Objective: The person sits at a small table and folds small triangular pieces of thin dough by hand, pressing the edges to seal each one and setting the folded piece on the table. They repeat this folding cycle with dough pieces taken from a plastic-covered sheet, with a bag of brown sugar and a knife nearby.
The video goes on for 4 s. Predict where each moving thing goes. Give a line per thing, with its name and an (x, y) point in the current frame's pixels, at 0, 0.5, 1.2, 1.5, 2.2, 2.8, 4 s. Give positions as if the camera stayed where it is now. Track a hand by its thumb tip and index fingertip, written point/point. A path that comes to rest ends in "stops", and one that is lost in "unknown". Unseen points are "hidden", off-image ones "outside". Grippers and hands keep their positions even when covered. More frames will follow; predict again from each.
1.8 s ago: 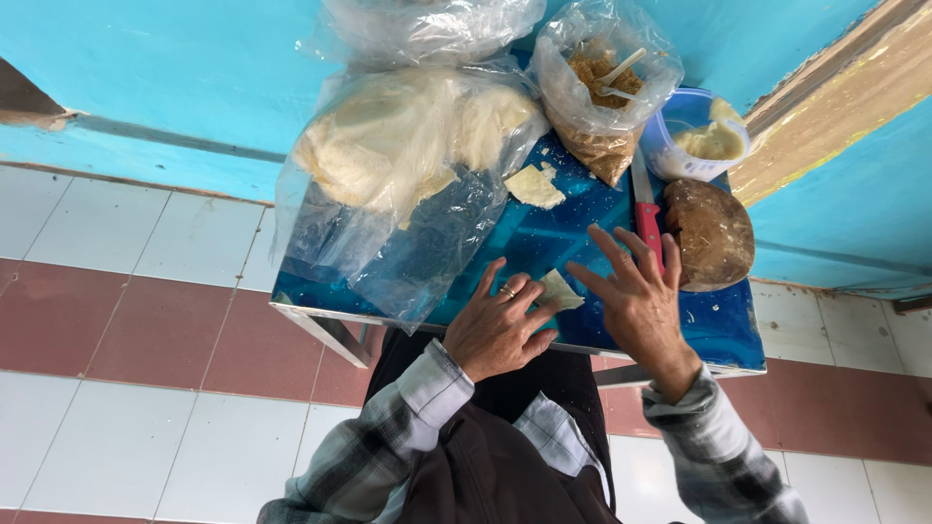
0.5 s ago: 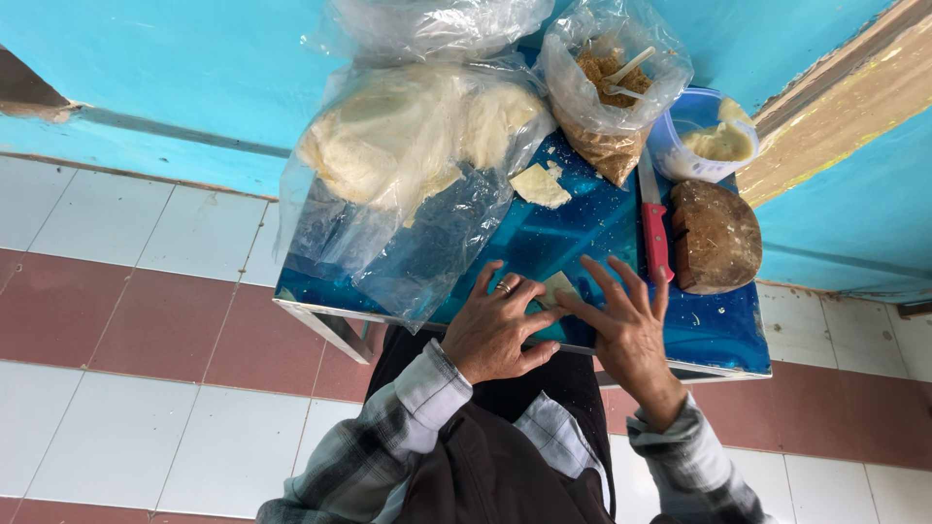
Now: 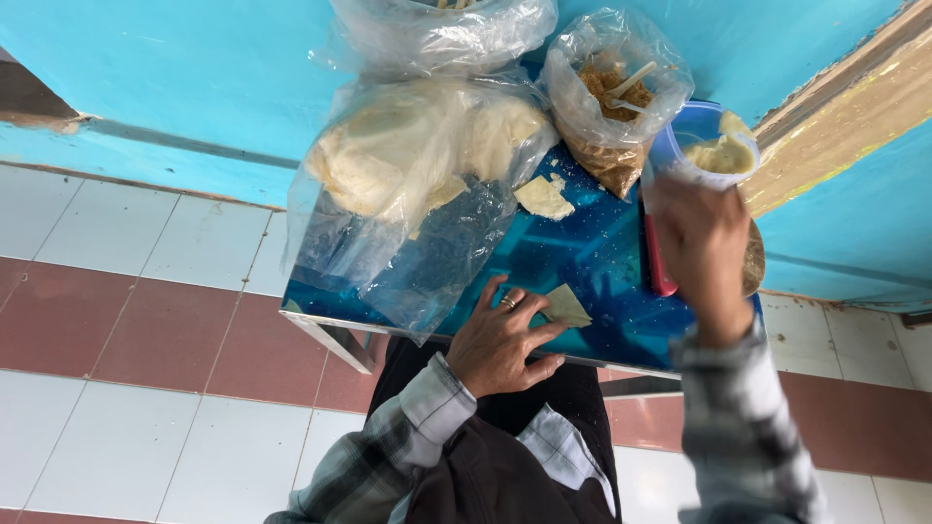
small translucent plastic spoon: (623, 103) (625, 106) (648, 98) (648, 184) (580, 310) (583, 316) (613, 111)
left hand: (559, 364)/(563, 330) (558, 367)/(559, 331) (555, 364)/(559, 330) (552, 359)/(554, 327) (548, 356)/(544, 330) (549, 357)/(546, 330) (542, 312)/(520, 311)
right hand: (660, 210)/(648, 200) (654, 93)/(646, 101) (675, 98)/(667, 100) (680, 191)/(670, 187) (613, 314)/(608, 308) (613, 324)/(609, 315) (584, 318)/(600, 313)

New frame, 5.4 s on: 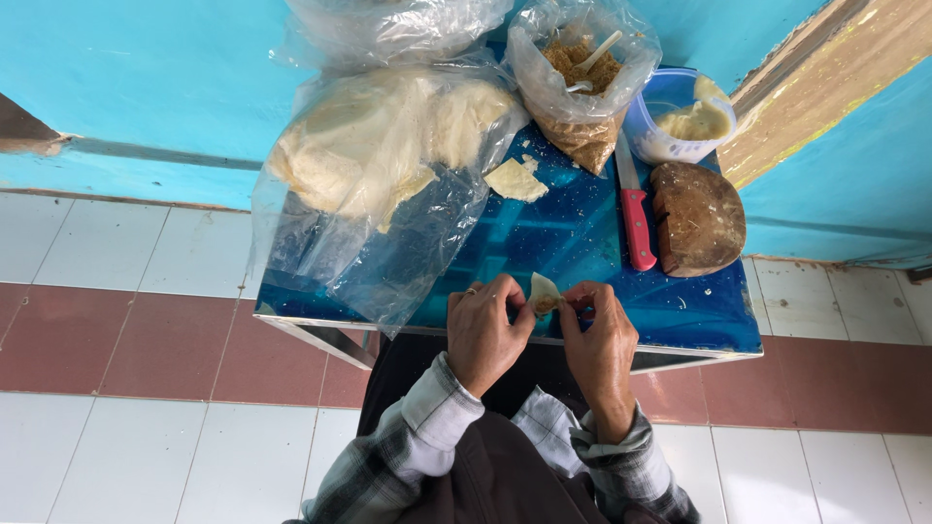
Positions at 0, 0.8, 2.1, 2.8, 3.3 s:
left hand: (530, 307)/(516, 305) (536, 312)/(539, 299) (536, 282)/(532, 277) stops
right hand: (564, 302)/(577, 292) (552, 314)/(553, 292) (549, 296)/(545, 287) (546, 294)/(548, 285) (550, 281)/(554, 272)

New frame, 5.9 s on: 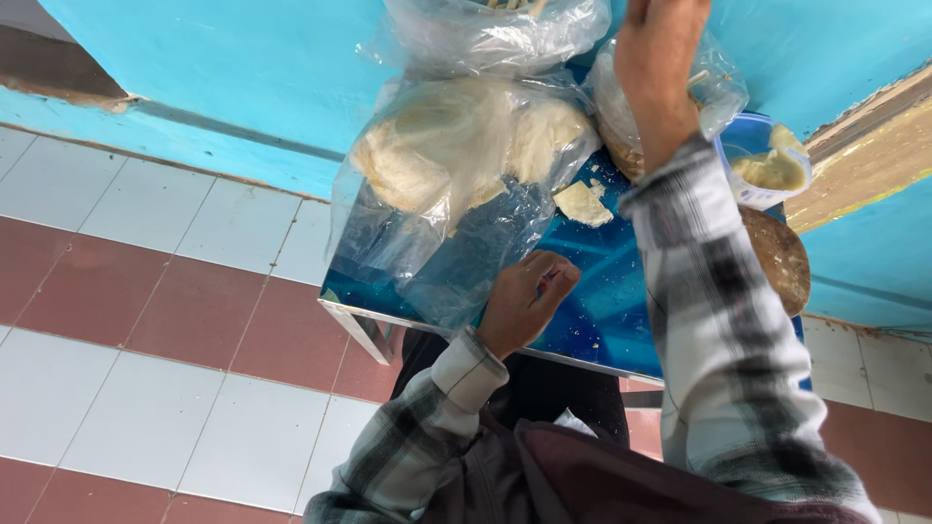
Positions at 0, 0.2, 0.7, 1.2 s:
left hand: (574, 273)/(570, 273) (585, 272)/(576, 275) (403, 100)/(385, 89) (535, 257)/(543, 242)
right hand: outside/(637, 1) (609, 103)/(599, 88) (584, 132)/(580, 123) (580, 201)/(583, 197)

